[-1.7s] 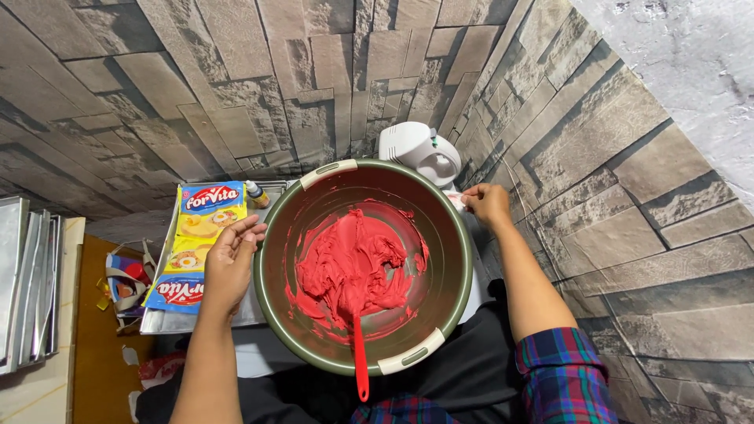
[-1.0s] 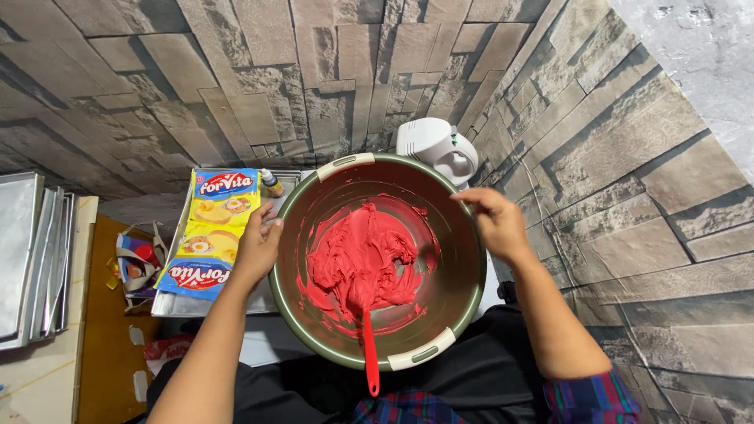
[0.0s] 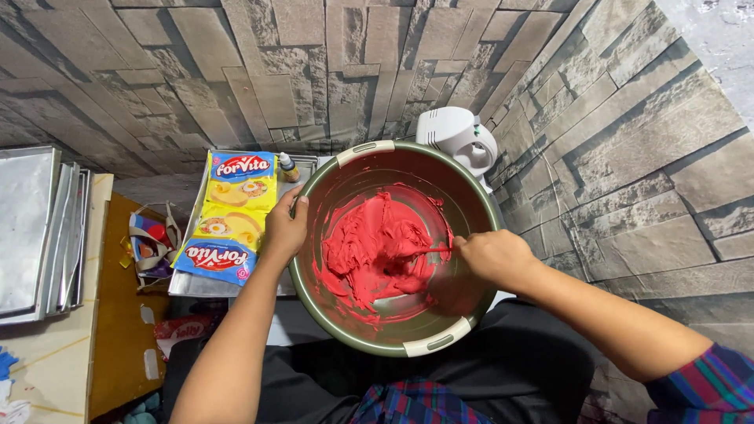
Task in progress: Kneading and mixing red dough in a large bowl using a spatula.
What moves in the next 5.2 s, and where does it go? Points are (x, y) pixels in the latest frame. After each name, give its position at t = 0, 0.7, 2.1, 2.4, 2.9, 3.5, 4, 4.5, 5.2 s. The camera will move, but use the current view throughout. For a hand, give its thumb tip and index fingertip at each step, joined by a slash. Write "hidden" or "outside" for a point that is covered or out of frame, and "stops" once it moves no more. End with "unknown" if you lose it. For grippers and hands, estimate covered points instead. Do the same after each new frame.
red spatula: (434, 250) (432, 206) (452, 227) (447, 235) (396, 274) (398, 248) (417, 225) (405, 289) (443, 218)
right hand: (466, 248)/(470, 252) (452, 213)/(455, 216) (478, 230)/(483, 234) (473, 244)/(476, 246) (399, 278)/(400, 288) (398, 247)/(400, 255) (436, 232)/(436, 231) (418, 300)/(423, 297) (460, 233)/(462, 231)

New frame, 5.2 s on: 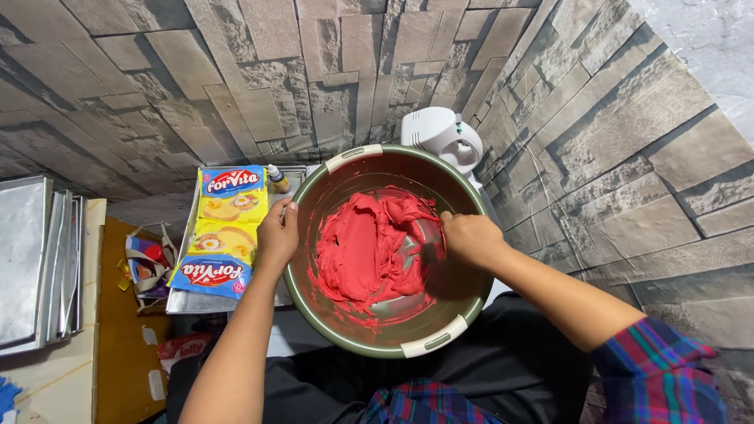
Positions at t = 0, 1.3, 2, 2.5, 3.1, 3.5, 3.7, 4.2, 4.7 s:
red spatula: (434, 218) (416, 223) (427, 278) (419, 234) (406, 285) (426, 267) (413, 238) (399, 242) (425, 262)
right hand: (451, 231)/(453, 229) (438, 239)/(436, 232) (460, 273)/(455, 272) (434, 252)/(439, 247) (424, 302)/(422, 293) (441, 265)/(450, 273) (431, 242)/(436, 246) (417, 247)/(416, 245) (448, 274)/(452, 264)

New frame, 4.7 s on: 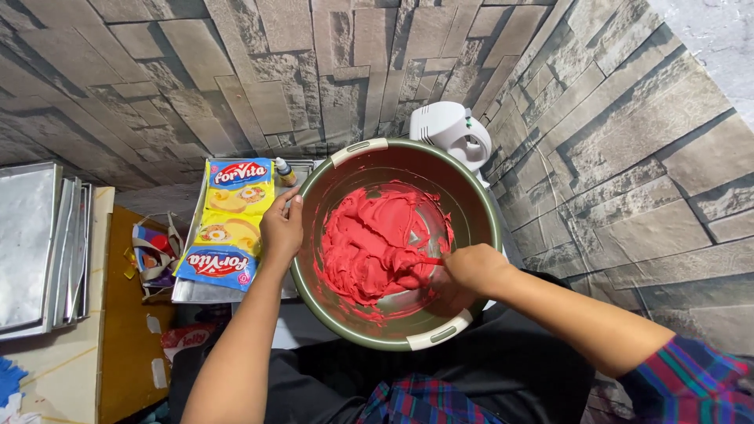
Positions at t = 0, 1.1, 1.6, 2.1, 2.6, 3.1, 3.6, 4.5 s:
red spatula: (429, 260) (396, 203) (377, 225) (423, 246) (437, 273) (387, 300) (376, 261) (430, 226)
right hand: (452, 272)/(457, 263) (415, 210)/(414, 209) (391, 226)/(391, 223) (446, 239)/(465, 242) (458, 276)/(466, 281) (393, 309)/(395, 325) (375, 262)/(379, 270) (448, 238)/(448, 231)

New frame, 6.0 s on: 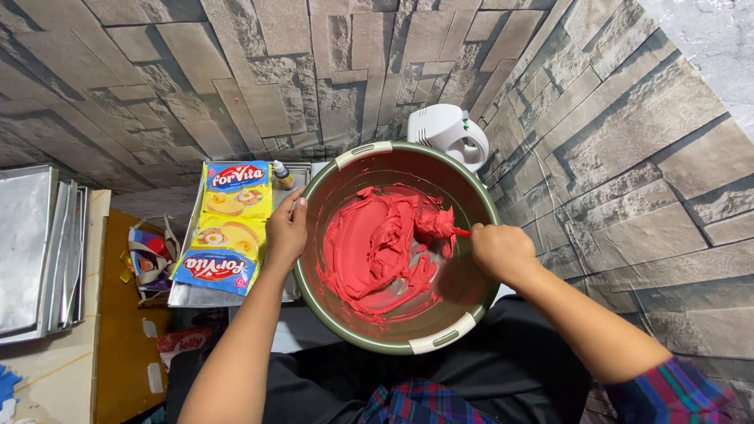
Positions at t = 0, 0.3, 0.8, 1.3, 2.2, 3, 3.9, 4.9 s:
red spatula: (455, 230) (435, 215) (401, 222) (399, 253) (406, 229) (439, 219) (423, 240) (391, 251)
right hand: (486, 239)/(487, 245) (455, 224)/(457, 228) (419, 233)/(417, 229) (416, 272)/(416, 269) (415, 235)/(413, 233) (471, 214)/(466, 220) (447, 249)/(441, 246) (404, 262)/(402, 263)

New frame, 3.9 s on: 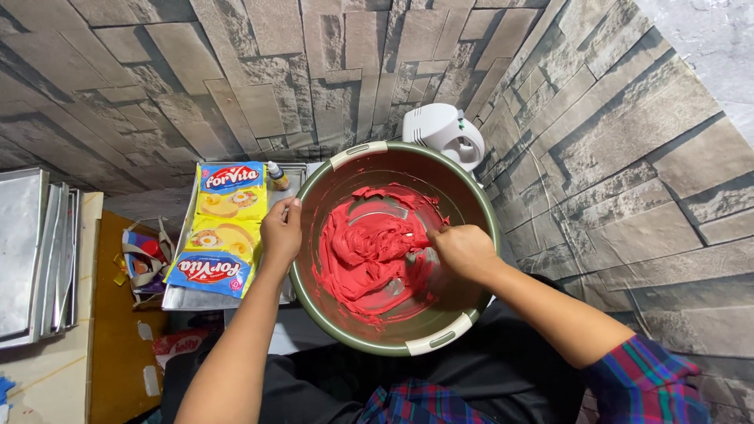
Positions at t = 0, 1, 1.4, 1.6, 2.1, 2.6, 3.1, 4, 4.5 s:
red spatula: (419, 240) (388, 251) (409, 241) (421, 232) (393, 272) (435, 250) (427, 214) (372, 245) (403, 272)
left hand: (295, 201)/(298, 199) (298, 201)/(300, 198) (296, 203)/(299, 198) (293, 229)/(293, 223) (289, 225)/(282, 210) (292, 207)/(295, 188) (290, 231)/(285, 211) (290, 219)/(292, 202) (292, 219)/(293, 201)
right hand: (443, 248)/(438, 246) (400, 262)/(398, 263) (417, 255)/(413, 255) (437, 238)/(435, 234) (415, 287)/(415, 284) (458, 267)/(463, 269) (446, 232)/(445, 232) (392, 246)/(388, 242) (431, 279)/(424, 273)

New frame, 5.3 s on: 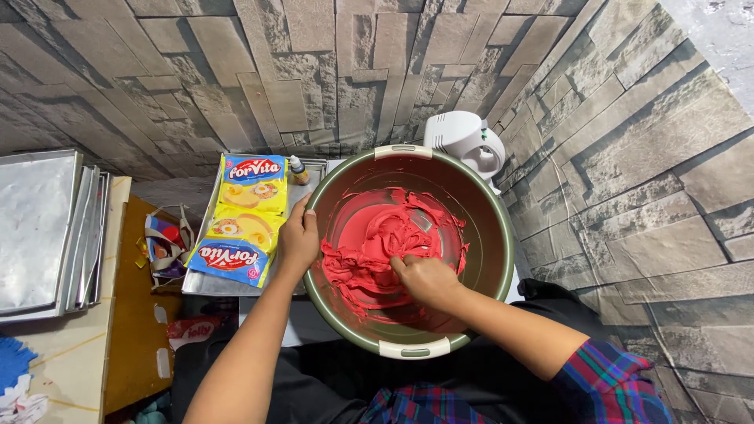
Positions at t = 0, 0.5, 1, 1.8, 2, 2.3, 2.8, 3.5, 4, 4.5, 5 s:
red spatula: (384, 265) (386, 238) (398, 230) (444, 229) (451, 225) (445, 216) (397, 230) (416, 217) (405, 240) (447, 214) (405, 221)
right hand: (408, 274)/(403, 269) (411, 254)/(406, 252) (418, 248)/(414, 248) (462, 245)/(459, 243) (470, 247)/(466, 241) (462, 241)/(459, 235) (427, 246)/(418, 241) (440, 240)/(433, 236) (430, 256)/(421, 254) (470, 238)/(463, 222) (430, 239)/(419, 226)

